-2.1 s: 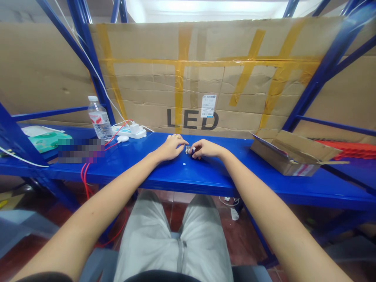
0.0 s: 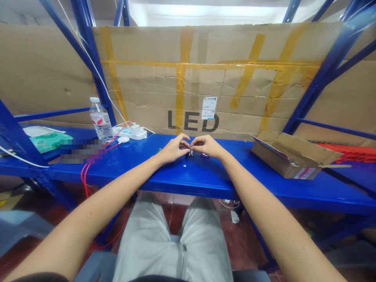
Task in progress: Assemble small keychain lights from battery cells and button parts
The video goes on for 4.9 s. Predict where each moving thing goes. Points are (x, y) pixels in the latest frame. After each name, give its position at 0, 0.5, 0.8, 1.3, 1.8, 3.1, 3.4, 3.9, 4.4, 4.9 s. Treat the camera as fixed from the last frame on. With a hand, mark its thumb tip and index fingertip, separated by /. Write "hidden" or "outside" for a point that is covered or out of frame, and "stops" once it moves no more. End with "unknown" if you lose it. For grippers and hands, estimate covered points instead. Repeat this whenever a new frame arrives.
left hand: (190, 151)/(190, 142) (189, 149)/(190, 149) (190, 147)/(191, 146) (190, 146)/(191, 149) (189, 146)/(188, 153) (190, 151)/(189, 152) (189, 150)/(190, 151) (190, 148)/(190, 148) (190, 149)/(189, 152) (187, 146)/(190, 145)
right hand: (192, 149)/(191, 149) (192, 148)/(192, 148) (193, 147)/(192, 151) (194, 149)/(196, 152) (192, 149)/(195, 154) (193, 151)/(195, 153) (193, 151)/(195, 153) (192, 150)/(195, 152) (194, 149)/(197, 151) (202, 148)/(204, 150)

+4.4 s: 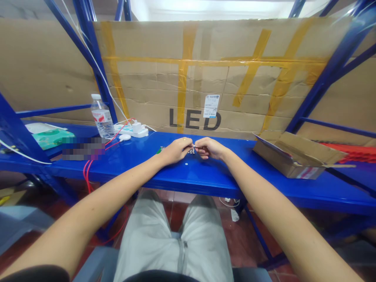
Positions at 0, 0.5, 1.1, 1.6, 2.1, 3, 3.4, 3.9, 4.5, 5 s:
purple keychain light: (192, 146) (188, 143) (188, 143) (189, 144) (189, 145) (185, 148) (186, 149) (186, 149) (185, 149) (186, 144)
purple end cap: hidden (206, 153) (204, 151) (205, 151) (200, 150) (190, 150) (190, 150) (189, 150) (189, 149) hidden
left hand: (192, 147)/(191, 150) (189, 144)/(192, 143) (188, 145)/(191, 143) (188, 146)/(192, 144) (188, 147)/(192, 146) (185, 149)/(187, 149) (185, 150)/(188, 151) (186, 152)/(189, 152) (184, 152)/(187, 151) (186, 145)/(189, 141)
right hand: (196, 148)/(199, 149) (204, 146)/(206, 148) (207, 157)/(206, 155) (207, 157)/(207, 155) (201, 154)/(202, 153) (194, 153)/(191, 155) (193, 152)/(190, 157) (193, 152)/(190, 157) (196, 152)/(191, 155) (196, 147)/(193, 145)

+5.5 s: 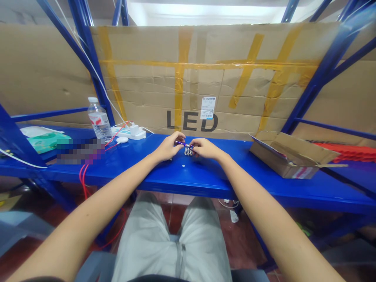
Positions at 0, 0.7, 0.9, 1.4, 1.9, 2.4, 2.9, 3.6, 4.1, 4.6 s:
left hand: (182, 146)/(184, 139) (185, 143)/(186, 135) (178, 132)/(186, 137) (171, 125)/(186, 136) stops

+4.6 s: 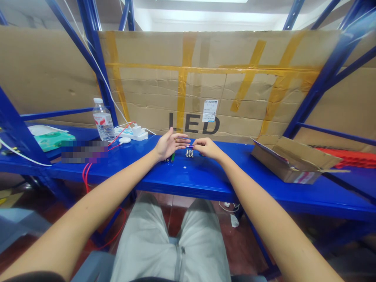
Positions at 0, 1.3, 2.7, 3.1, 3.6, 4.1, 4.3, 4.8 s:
green keychain light: (173, 158) (173, 158) (173, 158) (173, 158) (173, 158) (179, 153) (182, 152) (185, 151)
left hand: (172, 125)/(188, 137) (190, 147)/(189, 144) (182, 147)/(183, 144) (175, 153)/(179, 149) (172, 163)/(178, 152) (179, 161)/(182, 150) (181, 160)/(183, 151) (183, 160)/(184, 154)
right hand: (194, 147)/(194, 151) (195, 149)/(192, 149) (213, 143)/(208, 144) (209, 148)/(204, 149) (211, 147)/(206, 147) (205, 147)/(200, 148) (205, 145)/(202, 147) (210, 147)/(207, 150)

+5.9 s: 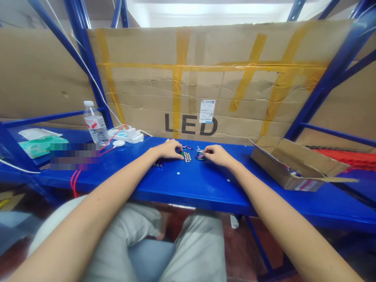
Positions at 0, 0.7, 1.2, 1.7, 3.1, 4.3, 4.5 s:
green keychain light: (180, 152) (179, 151) (181, 148) (184, 146) (192, 150) (198, 152) (197, 152)
left hand: (185, 158)/(182, 152) (181, 155)/(179, 154) (181, 150)/(180, 150) (181, 148)/(185, 146) (192, 152)/(192, 149) (184, 161)/(186, 162) (184, 162)/(186, 162)
right hand: (205, 154)/(203, 156) (204, 159)/(202, 161) (204, 161)/(203, 162) (200, 152)/(200, 152) (193, 155)/(194, 156) (199, 157)/(198, 157) (198, 159)/(197, 158)

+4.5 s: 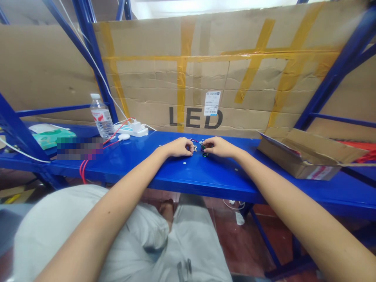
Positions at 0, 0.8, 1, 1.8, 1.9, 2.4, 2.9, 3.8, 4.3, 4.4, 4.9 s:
left hand: (190, 154)/(192, 154) (200, 143)/(202, 141) (202, 144)/(205, 142) (204, 144)/(206, 143) (203, 144)/(205, 144) (190, 138)/(194, 139) (185, 152)/(189, 153) (195, 144)/(198, 142) (202, 143)/(203, 143) (202, 143)/(203, 144) (187, 146)/(190, 148)

